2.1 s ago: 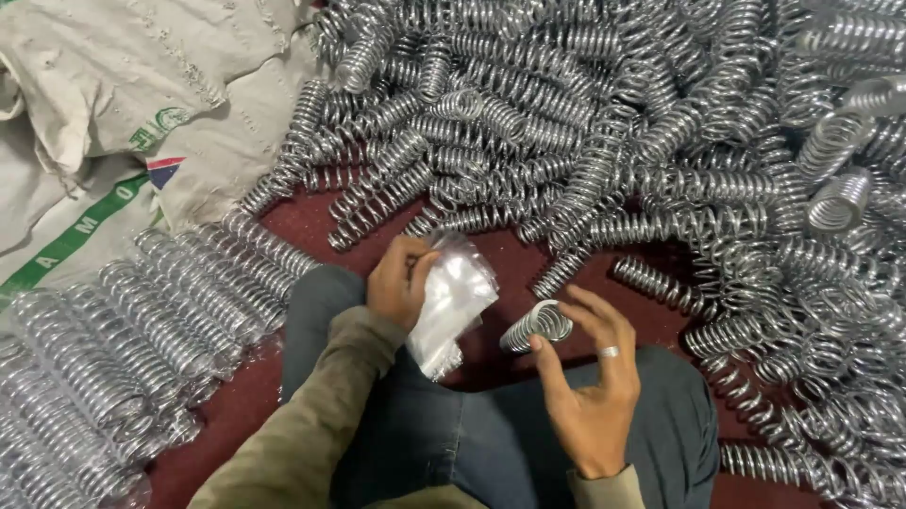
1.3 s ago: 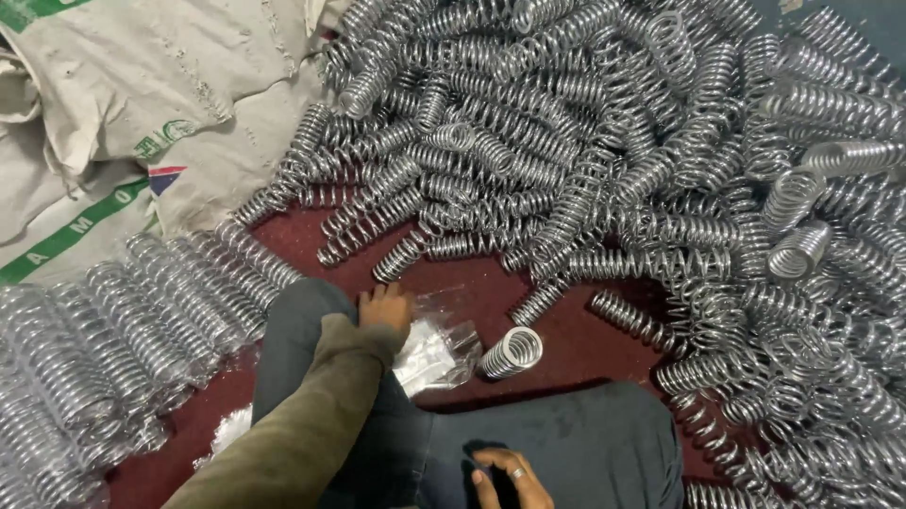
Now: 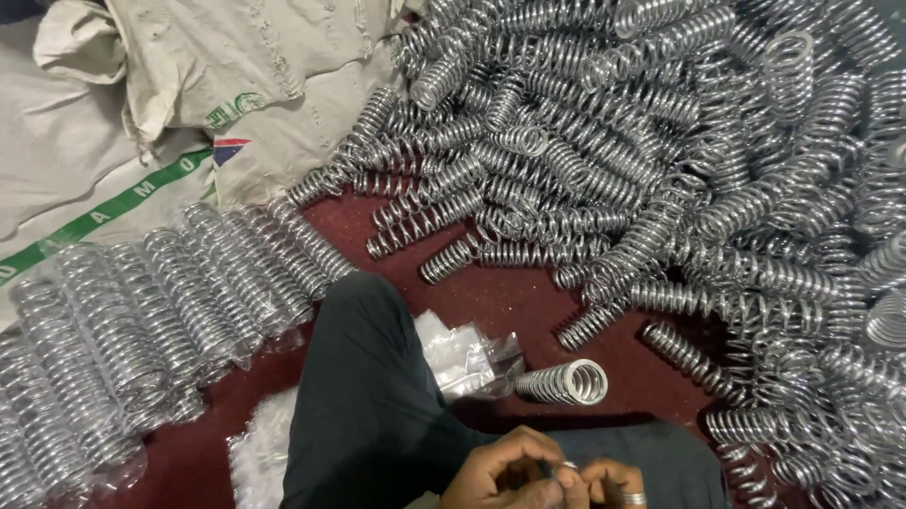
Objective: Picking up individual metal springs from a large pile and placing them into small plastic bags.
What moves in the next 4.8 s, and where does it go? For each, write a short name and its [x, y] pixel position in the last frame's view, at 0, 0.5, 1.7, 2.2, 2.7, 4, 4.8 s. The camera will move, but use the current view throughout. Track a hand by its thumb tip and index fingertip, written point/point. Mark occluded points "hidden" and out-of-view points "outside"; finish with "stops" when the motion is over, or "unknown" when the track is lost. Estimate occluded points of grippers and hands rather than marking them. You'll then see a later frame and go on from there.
metal coil spring: [562, 383] [562, 383] [562, 383] [561, 384] [566, 390] [543, 406] [469, 374]
clear plastic bag: [545, 481] [516, 454] [587, 437] [539, 394] [593, 385] [551, 408] [469, 368]
left hand: [551, 477]/[555, 464] [528, 399]/[526, 427] [569, 352]/[563, 368] [510, 364]/[520, 377] [517, 401]/[542, 366] [570, 432]/[580, 378] [468, 393]/[463, 355]

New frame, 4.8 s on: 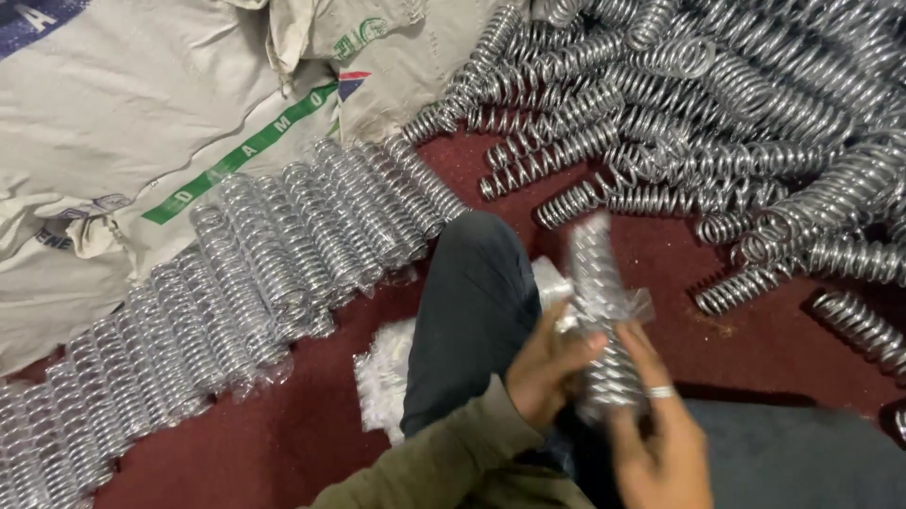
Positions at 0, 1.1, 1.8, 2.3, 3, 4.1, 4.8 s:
metal coil spring: [602, 318] [172, 301] [173, 304] [209, 325] stops
metal coil spring: [824, 201] [824, 201] [824, 201] outside [692, 351] [718, 352] [718, 352]
stack of clear plastic bags: [552, 290] [552, 290] [552, 290] [602, 323] [583, 310] stops
clear plastic bag: [604, 311] [172, 301] [173, 304] [209, 325] stops
clear plastic bag: hidden hidden hidden hidden [593, 283] [666, 500] [677, 474]
left hand: [598, 338]/[589, 299] [214, 306]/[210, 277] [190, 322]/[170, 321] [587, 309]/[579, 281] [572, 272]/[585, 263] [678, 447]/[675, 448] [673, 358]/[680, 414]
right hand: [621, 411]/[623, 332] [599, 420]/[600, 390] [780, 280]/[813, 257] [882, 151]/[904, 147] [639, 351]/[674, 332] [728, 447]/[725, 467] [740, 400]/[728, 409]

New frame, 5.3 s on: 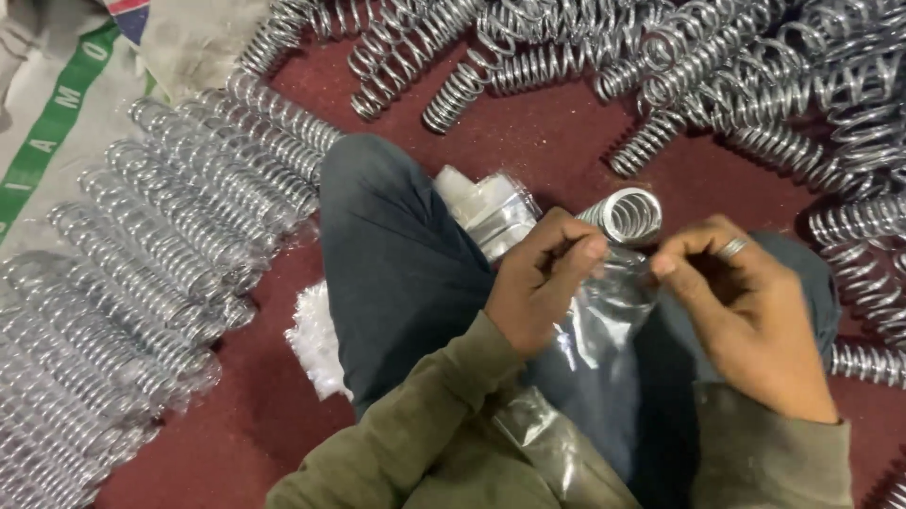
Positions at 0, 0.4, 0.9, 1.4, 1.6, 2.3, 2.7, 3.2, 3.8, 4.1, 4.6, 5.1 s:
metal coil spring: [620, 218] [620, 218] [621, 219] [615, 231] [620, 203] [606, 243] [611, 259] [303, 195] [106, 309] [119, 326] stops
metal coil spring: [654, 54] [654, 54] [654, 54] [654, 54] [654, 54] [654, 54] [654, 54] [654, 54] [654, 54] [654, 54] [711, 24] [672, 179]
clear plastic bag: [602, 332] [688, 264] [591, 254] [645, 211] [624, 194] [604, 242] [613, 257] [307, 194] [107, 309] [119, 326] stops
left hand: [596, 243]/[601, 264] [620, 185]/[616, 203] [572, 210]/[565, 215] [575, 253]/[586, 207] [608, 244]/[589, 201] [634, 241]/[641, 221] [639, 313]/[620, 211] [358, 236]/[282, 184] [183, 283]/[124, 280] [439, 182]/[418, 150] [462, 176]/[448, 172] [494, 202]/[482, 190]
right hand: [660, 257]/[662, 264] [674, 183]/[666, 198] [613, 224]/[615, 225] [629, 256]/[630, 227] [592, 268]/[607, 227] [597, 252]/[607, 257] [632, 253]/[633, 237] [450, 360]/[435, 289] [534, 333]/[524, 299] [603, 217]/[612, 191] [655, 64]/[698, 45] [690, 129]/[708, 153]

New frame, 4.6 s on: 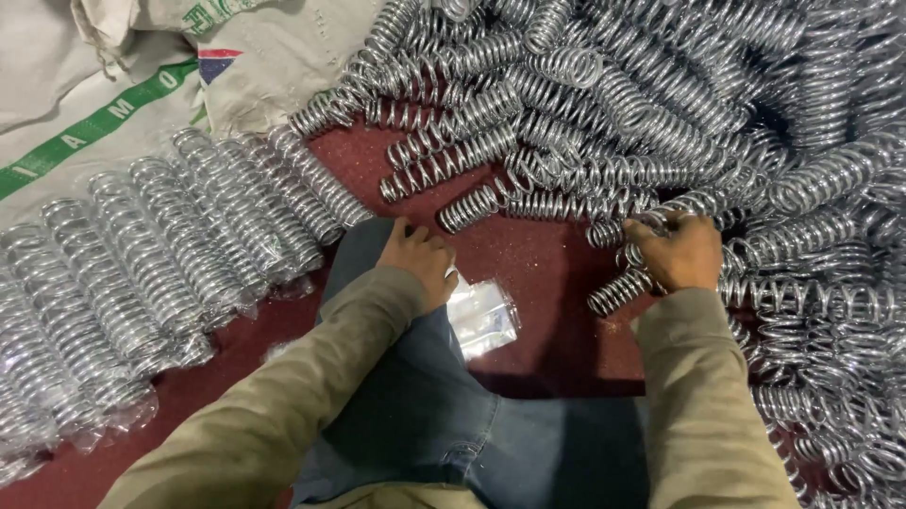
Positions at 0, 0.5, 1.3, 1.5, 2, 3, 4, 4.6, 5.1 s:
metal coil spring: [672, 218] [631, 334] [572, 358] [572, 358] [572, 358] [572, 358] [572, 358] [572, 358] [655, 384]
stack of clear plastic bags: [478, 314] [480, 318] [517, 326] [537, 332] [524, 287] [468, 298] stops
clear plastic bag: hidden hidden hidden [534, 359] [590, 469] [575, 490] outside [546, 411] [607, 373]
left hand: [452, 275]/[440, 266] [471, 300]/[462, 286] [485, 269]/[507, 268] [516, 314]/[543, 312] [509, 298]/[512, 242] [574, 500]/[594, 428] [644, 485]/[648, 481] [626, 431]/[638, 444] [660, 397]/[652, 420]
right hand: [628, 233]/[660, 228] [654, 303]/[663, 325] [571, 369]/[638, 341] [535, 395]/[593, 334] outside outside/[611, 504] [669, 468]/[657, 466] [673, 474]/[666, 480] [697, 456]/[690, 464]

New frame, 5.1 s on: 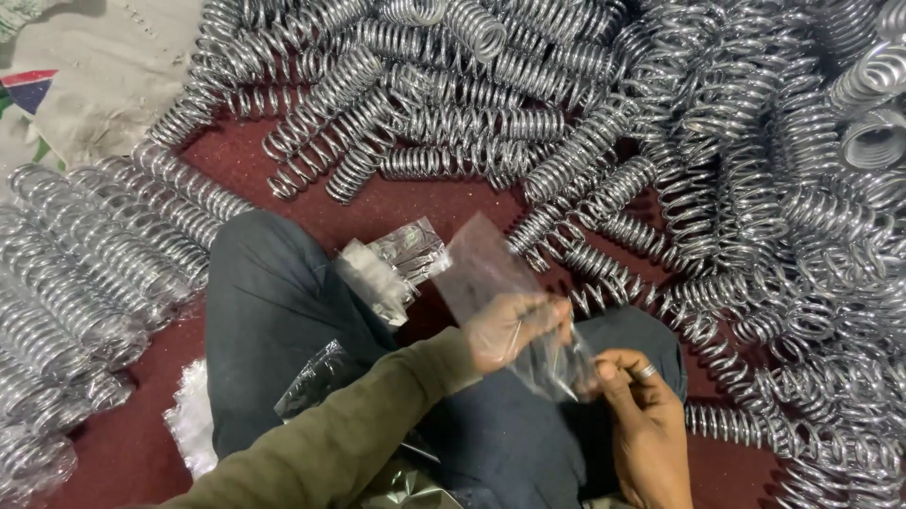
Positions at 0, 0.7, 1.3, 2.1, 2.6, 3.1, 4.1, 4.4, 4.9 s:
metal coil spring: [569, 304] [486, 302] [456, 295] [481, 296] [485, 284] [487, 291] [489, 233] [457, 323] [461, 346]
clear plastic bag: [512, 304] [400, 295] [359, 278] [398, 264] [407, 284] [474, 308] [494, 220] [455, 320] [460, 346]
left hand: [565, 314]/[567, 339] [472, 286]/[480, 294] [456, 262]/[463, 260] [431, 272]/[439, 260] [480, 265]/[475, 273] [461, 283]/[457, 280] [470, 314]/[450, 284] [454, 369]/[446, 295] [502, 385]/[506, 359]
right hand: [608, 362]/[603, 372] [502, 325]/[500, 318] [473, 299]/[476, 310] [509, 290]/[497, 294] [501, 267]/[485, 280] [479, 287]/[482, 291] [446, 346]/[476, 296] [461, 313]/[454, 296] [490, 362]/[518, 318]

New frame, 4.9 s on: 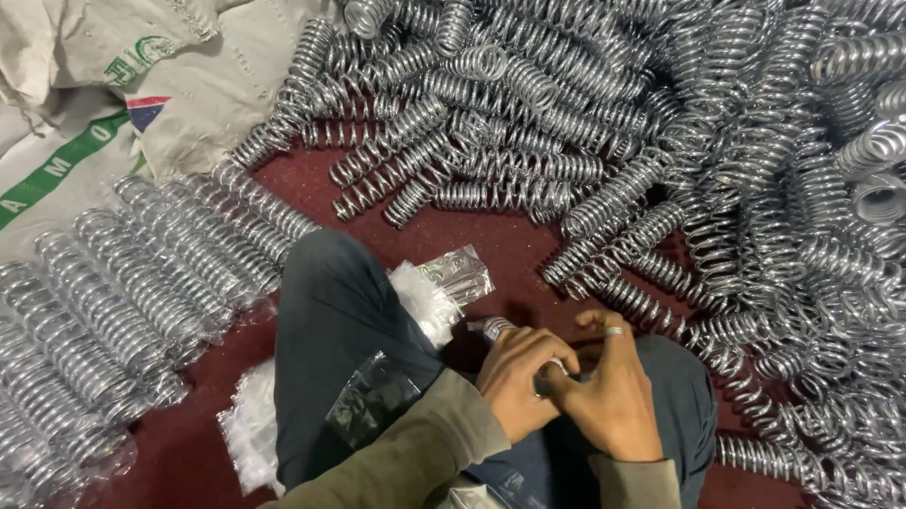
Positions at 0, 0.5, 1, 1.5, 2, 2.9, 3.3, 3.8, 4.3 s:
metal coil spring: [524, 356] [415, 317] [31, 289] [65, 328] stops
metal coil spring: [626, 247] [626, 247] [626, 247] [632, 255] [612, 278] [542, 292] stops
clear plastic bag: [524, 356] [411, 313] [31, 289] [65, 328] stops
clear plastic bag: [382, 410] [382, 410] [382, 410] [382, 410] [396, 375] [451, 365] [546, 438] [513, 378] [575, 347]
left hand: [565, 392]/[571, 367] [421, 321]/[428, 312] [106, 322]/outside outside/[522, 467] [435, 355]/[414, 361] [480, 365]/[494, 328] [454, 371]/[492, 341] [491, 320]/[498, 356] [535, 258]/[536, 271]
right hand: [555, 371]/[578, 332] [448, 399]/[438, 345] [562, 398]/[566, 370] [573, 312]/[590, 282] [573, 290]/[620, 276] [540, 345]/[540, 314] [576, 349]/[575, 350] [542, 355]/[536, 367] [581, 280]/[574, 288]

